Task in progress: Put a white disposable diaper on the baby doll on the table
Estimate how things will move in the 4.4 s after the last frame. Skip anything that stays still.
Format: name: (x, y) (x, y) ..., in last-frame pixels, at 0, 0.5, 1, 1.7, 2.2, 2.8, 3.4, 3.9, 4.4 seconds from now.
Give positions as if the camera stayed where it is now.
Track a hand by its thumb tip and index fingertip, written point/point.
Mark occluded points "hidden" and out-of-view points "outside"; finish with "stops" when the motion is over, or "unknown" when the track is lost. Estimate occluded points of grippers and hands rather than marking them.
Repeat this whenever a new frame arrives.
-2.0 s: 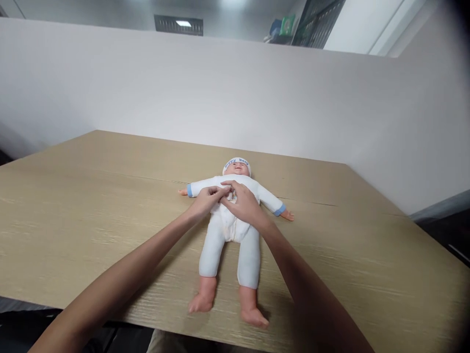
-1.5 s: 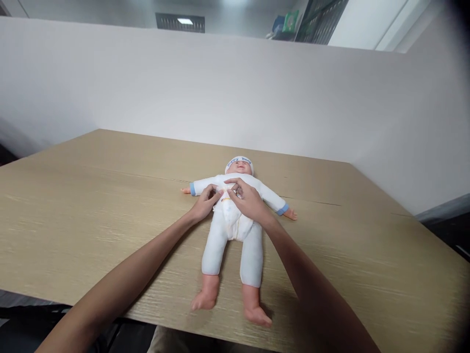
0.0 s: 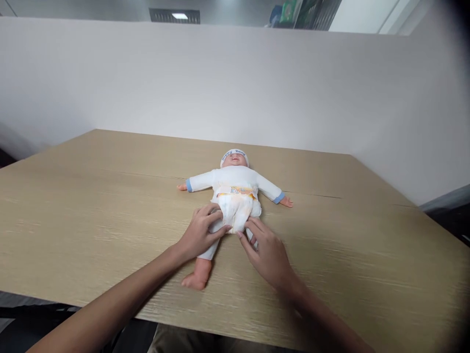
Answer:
baby doll in white outfit: (235, 195) (235, 195) (235, 195) (235, 195) (235, 200) (269, 246) outside outside outside
white disposable diaper: (236, 209) (235, 212) (235, 213) (236, 213) (237, 212) (280, 267) outside outside outside
left hand: (231, 226)/(225, 226) (226, 222)/(214, 213) (226, 223)/(219, 216) (218, 217)/(221, 218) (206, 192)/(202, 179) (213, 212)/(204, 198) outside outside outside
right hand: (240, 231)/(241, 235) (247, 222)/(256, 223) (244, 224)/(249, 235) (248, 224)/(251, 226) (277, 200)/(277, 192) (280, 198)/(271, 185) outside outside/(247, 340) outside

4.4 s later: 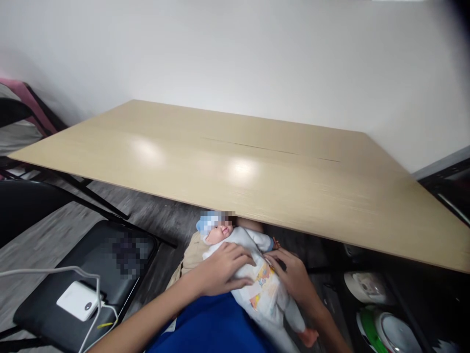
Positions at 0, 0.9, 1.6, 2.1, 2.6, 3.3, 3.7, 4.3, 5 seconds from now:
baby doll in white outfit: (246, 270) (246, 276) (241, 269) (232, 270) (229, 266) (228, 267) (226, 266) (225, 271) (249, 263)
white disposable diaper: (266, 289) (273, 309) (263, 270) (258, 251) (250, 252) (258, 260) (264, 265) (249, 263) (249, 263)
left hand: (253, 283)/(253, 267) (276, 294)/(273, 273) (277, 296)/(275, 271) (267, 303)/(268, 281) (267, 303)/(265, 281) (266, 310)/(257, 283) (268, 312)/(256, 283) (265, 316)/(266, 288) (197, 249)/(190, 232)
right hand: (269, 253)/(265, 258) (278, 301)/(291, 320) unknown

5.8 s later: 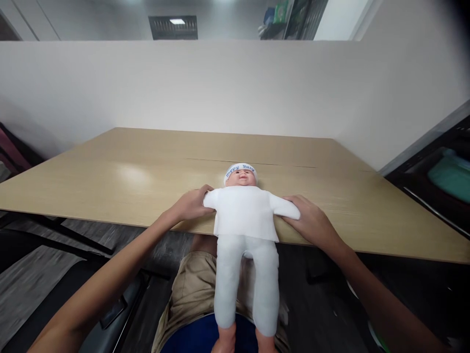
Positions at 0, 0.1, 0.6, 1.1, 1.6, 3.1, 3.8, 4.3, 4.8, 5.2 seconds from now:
baby doll in white outfit: (246, 230) (246, 232) (245, 217) (242, 175) (243, 158) stops
white disposable diaper: (248, 286) (248, 286) (248, 286) hidden hidden (253, 285) (258, 271) (247, 254) (246, 252) (242, 244)
left hand: (212, 209)/(213, 193) (211, 211)/(211, 194) (202, 201)/(199, 195) (210, 171)/(206, 166) (213, 156)/(210, 149) (250, 263)/(244, 267) (249, 325)/(249, 288) unknown
right hand: (282, 211)/(281, 204) (282, 213)/(282, 207) (276, 204)/(277, 201) (268, 173)/(267, 168) (267, 159)/(269, 153) (265, 264)/(264, 266) unknown

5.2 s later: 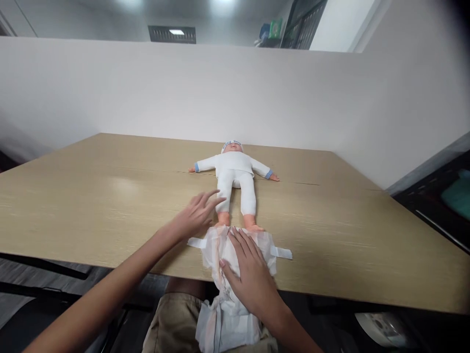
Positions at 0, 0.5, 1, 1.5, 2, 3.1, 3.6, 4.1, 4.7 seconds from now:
baby doll in white outfit: (234, 171) (235, 172) (235, 159) (229, 155) (229, 156) (232, 188) stops
white disposable diaper: (234, 286) (234, 274) (232, 253) (231, 224) (231, 201) (232, 203) (233, 199) (235, 172) (233, 189)
left hand: (209, 217)/(225, 201) (237, 217)/(252, 217) (256, 176)/(268, 169) (252, 160)/(261, 149) (247, 170)/(255, 158) (200, 208)/(220, 206) (219, 209)/(219, 205) (227, 154)/(226, 157) (223, 168)/(223, 177)
right hand: (226, 259)/(226, 233) (226, 262)/(224, 235) (225, 239)/(221, 216) unknown

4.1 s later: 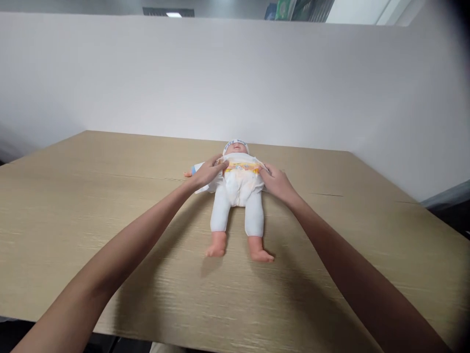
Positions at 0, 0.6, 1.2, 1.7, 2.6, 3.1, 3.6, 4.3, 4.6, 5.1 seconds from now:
white disposable diaper: (240, 183) (237, 207) (237, 216) (238, 214) (237, 215) (234, 210) (230, 210) (231, 212) stops
left hand: (231, 162)/(229, 164) (225, 182)/(225, 191) (266, 201)/(263, 196) (265, 211)/(260, 194) (257, 203)/(255, 184) (202, 206)/(195, 204) (199, 208)/(187, 210) (199, 197)/(187, 208) (225, 180)/(216, 195) (221, 185)/(217, 190)

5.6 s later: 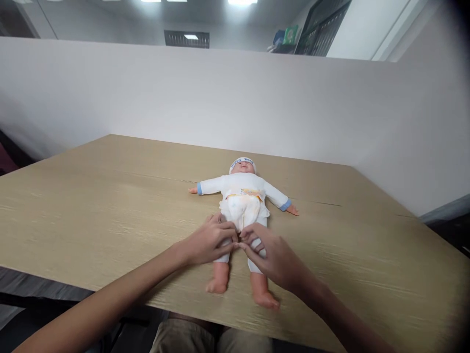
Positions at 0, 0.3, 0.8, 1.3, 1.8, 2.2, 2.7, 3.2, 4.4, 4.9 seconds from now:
baby doll in white outfit: (242, 201) (242, 201) (242, 201) (242, 201) (242, 201) (242, 201) (242, 201) (242, 201) outside outside
white disposable diaper: (242, 210) (243, 209) (243, 211) (243, 211) (243, 213) (243, 213) (243, 215) (243, 212) outside outside
left hand: (241, 240)/(237, 241) (241, 228)/(229, 224) (238, 225)/(232, 226) (236, 224)/(227, 218) (237, 224)/(232, 220) (235, 218)/(234, 218) (235, 216)/(234, 218) (213, 202)/(211, 192) outside outside
right hand: (245, 234)/(245, 232) (249, 231)/(253, 236) (245, 236)/(247, 232) (248, 230)/(255, 225) (251, 226)/(254, 229) (253, 224)/(257, 231) (254, 227)/(255, 226) (278, 215)/(280, 204) (327, 336)/(303, 293) outside/(232, 338)

